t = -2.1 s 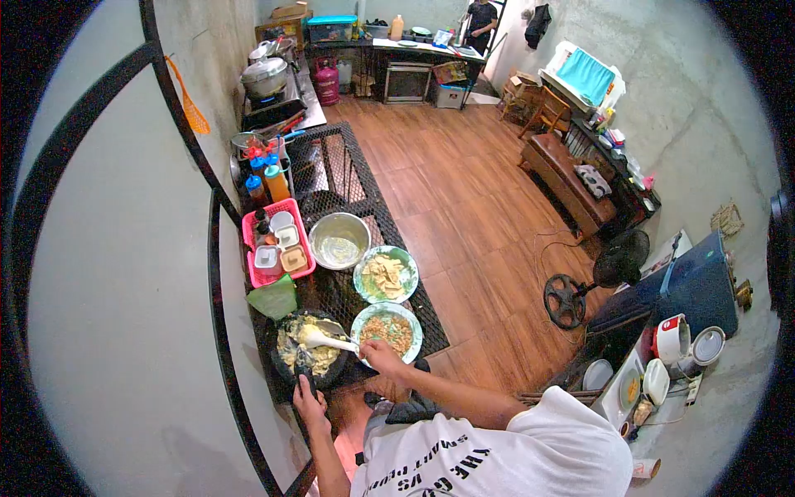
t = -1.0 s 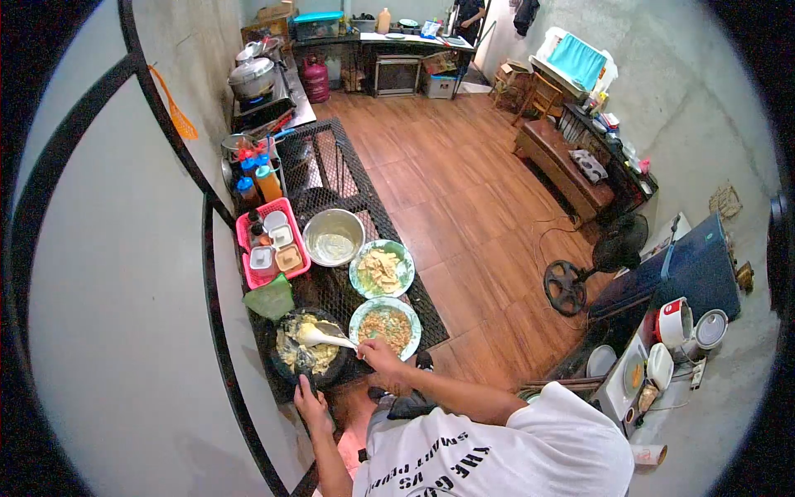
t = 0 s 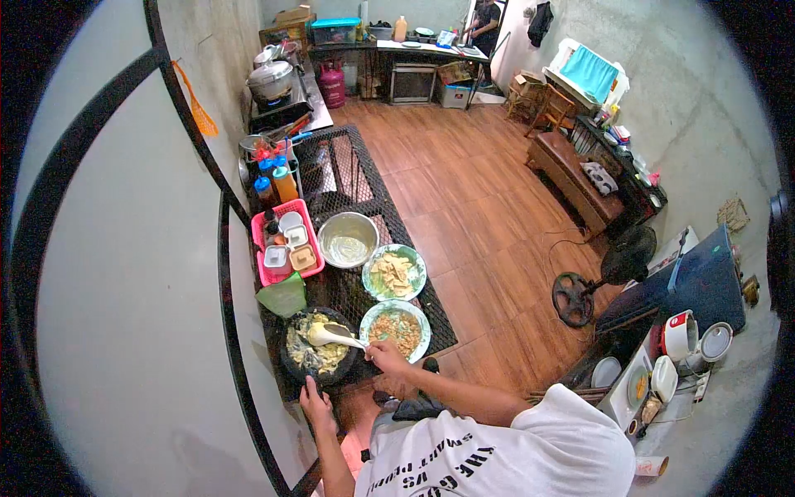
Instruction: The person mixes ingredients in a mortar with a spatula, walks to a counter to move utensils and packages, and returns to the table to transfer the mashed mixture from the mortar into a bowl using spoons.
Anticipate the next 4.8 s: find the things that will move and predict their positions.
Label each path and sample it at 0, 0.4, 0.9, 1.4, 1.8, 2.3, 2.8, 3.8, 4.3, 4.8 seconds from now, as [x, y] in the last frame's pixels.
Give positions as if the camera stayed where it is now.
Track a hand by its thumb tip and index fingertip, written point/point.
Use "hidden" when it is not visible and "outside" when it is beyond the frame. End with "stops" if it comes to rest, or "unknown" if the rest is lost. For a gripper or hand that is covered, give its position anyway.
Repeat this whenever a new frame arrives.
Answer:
black stone pestle: [312, 373] [311, 373] [311, 373] [319, 369] [323, 369] [327, 360] [309, 361] [307, 367] stops
metal spoon: [350, 337] [349, 338] [348, 337] [352, 334] [353, 332] [362, 328] [349, 341] [336, 358] [334, 341] [337, 341]
left hand: [308, 377]/[316, 384] [307, 378]/[315, 384] [308, 376]/[315, 381] [315, 372]/[322, 378] [320, 366]/[328, 372] [325, 364]/[332, 372] [309, 364]/[316, 366] [312, 368]/[313, 376] [309, 366]/[304, 374] [311, 367]/[302, 371]
right hand: [366, 347]/[366, 358] [364, 348]/[365, 359] [363, 349]/[364, 359] [369, 340]/[371, 353] [368, 336]/[365, 342] [377, 332]/[377, 341] [367, 342]/[365, 349] [345, 361]/[353, 363] [347, 352]/[354, 353] [349, 349]/[356, 350]

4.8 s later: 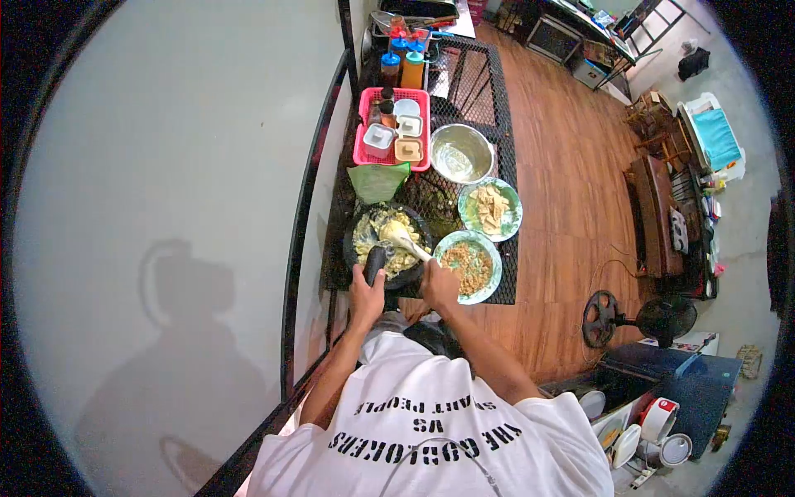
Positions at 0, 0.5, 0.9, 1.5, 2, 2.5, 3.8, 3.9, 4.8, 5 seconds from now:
left hand: [382, 269]/[367, 268] [375, 271]/[361, 260] [373, 272]/[363, 255] [369, 272]/[363, 253] [371, 276]/[368, 253] [369, 278]/[365, 257] [369, 258]/[382, 270] [371, 255]/[387, 266] stops

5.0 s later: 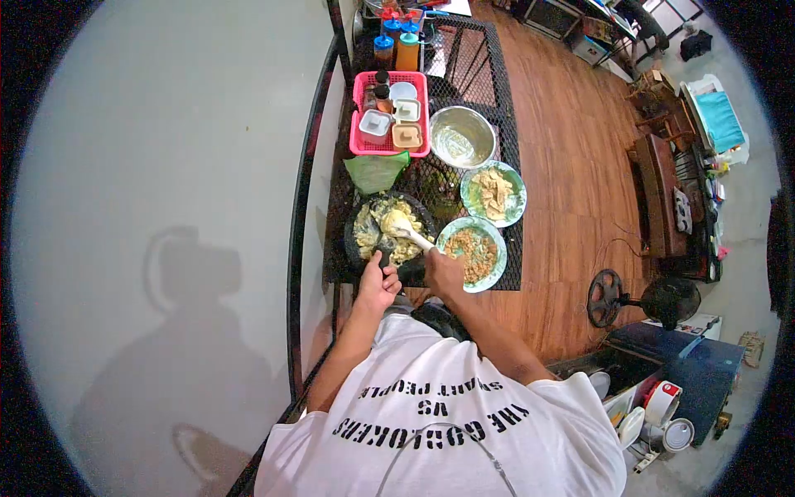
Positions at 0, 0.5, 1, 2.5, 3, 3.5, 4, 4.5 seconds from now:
black stone pestle: [383, 253] [383, 255] [377, 255] [382, 254] [378, 256] [367, 258] [381, 254] [375, 249]
metal spoon: [414, 239] [421, 241] [409, 245] [415, 248] [413, 249] [412, 252] [407, 258] [419, 234]
left hand: [378, 251]/[388, 260] [377, 253]/[387, 267] [368, 256]/[386, 265] [373, 256]/[390, 265] [377, 260]/[385, 270] [372, 267]/[371, 269] [380, 271]/[369, 251] [374, 268]/[364, 246]
right hand: [427, 269]/[431, 261] [434, 256]/[440, 259] [416, 265]/[422, 266] [428, 270]/[431, 269] [425, 267]/[428, 269] [424, 263]/[426, 269] [416, 260]/[414, 273] [428, 260]/[429, 265]

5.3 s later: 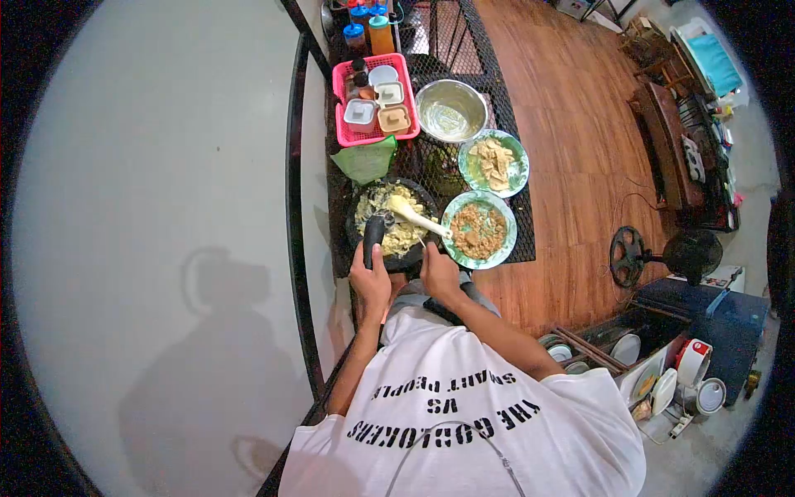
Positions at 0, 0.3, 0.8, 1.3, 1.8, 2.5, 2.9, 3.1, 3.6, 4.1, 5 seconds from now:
black stone pestle: [373, 239] [372, 238] [370, 236] [368, 237] [377, 243] [384, 249] [382, 248] [381, 248] [381, 246] [376, 251] [369, 256]
metal spoon: [414, 236] [414, 236] [411, 235] [415, 229] [417, 233] [418, 237] [412, 246] [416, 244] [421, 235] [427, 226] [420, 224]
left hand: [377, 245]/[363, 242] [374, 242]/[365, 241] [368, 244]/[373, 249] [370, 239]/[363, 241] [369, 244]/[374, 259] [377, 247]/[390, 257] [370, 252]/[390, 257] [368, 252]/[389, 254] [367, 255]/[390, 254] [372, 261]/[380, 259] [369, 268]/[357, 254]
right hand: [425, 251]/[429, 255] [425, 253]/[430, 256] [422, 253]/[427, 251] [425, 245]/[430, 247] [429, 249]/[435, 250] [431, 258]/[434, 252] [423, 270]/[432, 263] [426, 261]/[431, 260] [431, 255]/[436, 254] [440, 247]/[443, 252] [434, 252]/[439, 256]

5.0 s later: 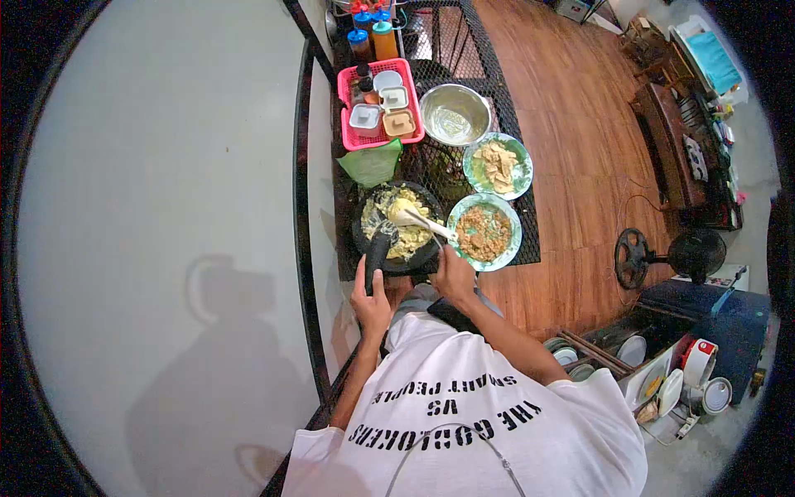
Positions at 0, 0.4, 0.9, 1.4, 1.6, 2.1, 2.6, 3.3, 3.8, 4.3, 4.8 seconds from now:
black stone pestle: [376, 257] [389, 254] [391, 252] [386, 258] [388, 255] [392, 255] [390, 256] [385, 259] [365, 262] [432, 240] [626, 197]
metal spoon: [426, 226] [427, 242] [421, 227] [418, 238] [424, 224] [426, 225] [427, 228] [412, 236] [418, 239] [446, 249] [446, 249]
left hand: [376, 268]/[364, 255] [384, 282]/[377, 259] [383, 281]/[385, 257] [382, 281]/[388, 256] [383, 279]/[389, 256] [385, 278]/[393, 256] [382, 280]/[387, 256] [378, 281]/[388, 260] [360, 273]/[357, 264] [422, 252]/[433, 273] [615, 201]/[619, 223]
right hand: [440, 254]/[445, 258] [439, 257]/[444, 260] [442, 239]/[447, 238] [444, 240]/[453, 242] [450, 235]/[454, 234] [448, 240]/[451, 236] [445, 240]/[455, 243] [434, 247]/[445, 244] [432, 245]/[440, 250] [513, 247]/[513, 246] [629, 249]/[623, 251]

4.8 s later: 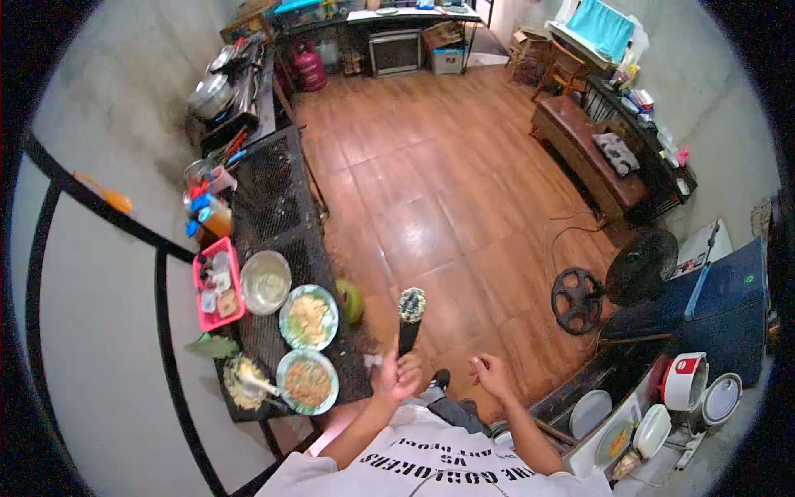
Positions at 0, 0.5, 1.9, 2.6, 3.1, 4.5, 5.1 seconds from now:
black stone pestle: [409, 326] [449, 182] [424, 7] outside outside outside outside
black-handled metal ladle: hidden hidden [440, 5] [440, 5] [440, 5] [459, 1] [468, 10]
left hand: [392, 337]/[396, 362] [430, 202]/[450, 205] [420, 12]/[424, 15] outside/[408, 0] outside outside/[396, 2] outside
right hand: [472, 359]/[469, 361] [475, 244]/[474, 244] [464, 49]/[464, 53] [441, 22]/[442, 23] [429, 10]/[429, 12] [465, 6]/[468, 6] [470, 14]/[474, 16]

